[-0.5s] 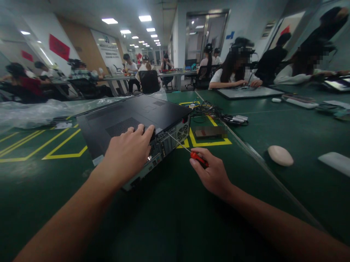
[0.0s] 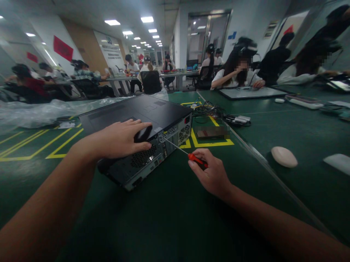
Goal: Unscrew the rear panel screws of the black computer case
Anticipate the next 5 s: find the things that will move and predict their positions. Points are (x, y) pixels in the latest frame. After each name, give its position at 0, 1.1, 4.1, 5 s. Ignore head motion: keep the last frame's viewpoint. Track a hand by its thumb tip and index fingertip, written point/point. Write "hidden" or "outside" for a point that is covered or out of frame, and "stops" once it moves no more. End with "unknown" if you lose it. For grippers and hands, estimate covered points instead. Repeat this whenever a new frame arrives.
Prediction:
black computer case: (138, 132) (136, 134) (121, 140) (107, 141)
orange-handled screwdriver: (190, 156) (184, 155) (176, 150) (175, 152)
left hand: (152, 144)/(152, 122) (132, 145)/(141, 132) (116, 130)/(113, 115) (144, 153)/(151, 131)
right hand: (191, 161)/(192, 156) (185, 161)/(185, 157) (177, 154)/(179, 152) (175, 157)/(177, 153)

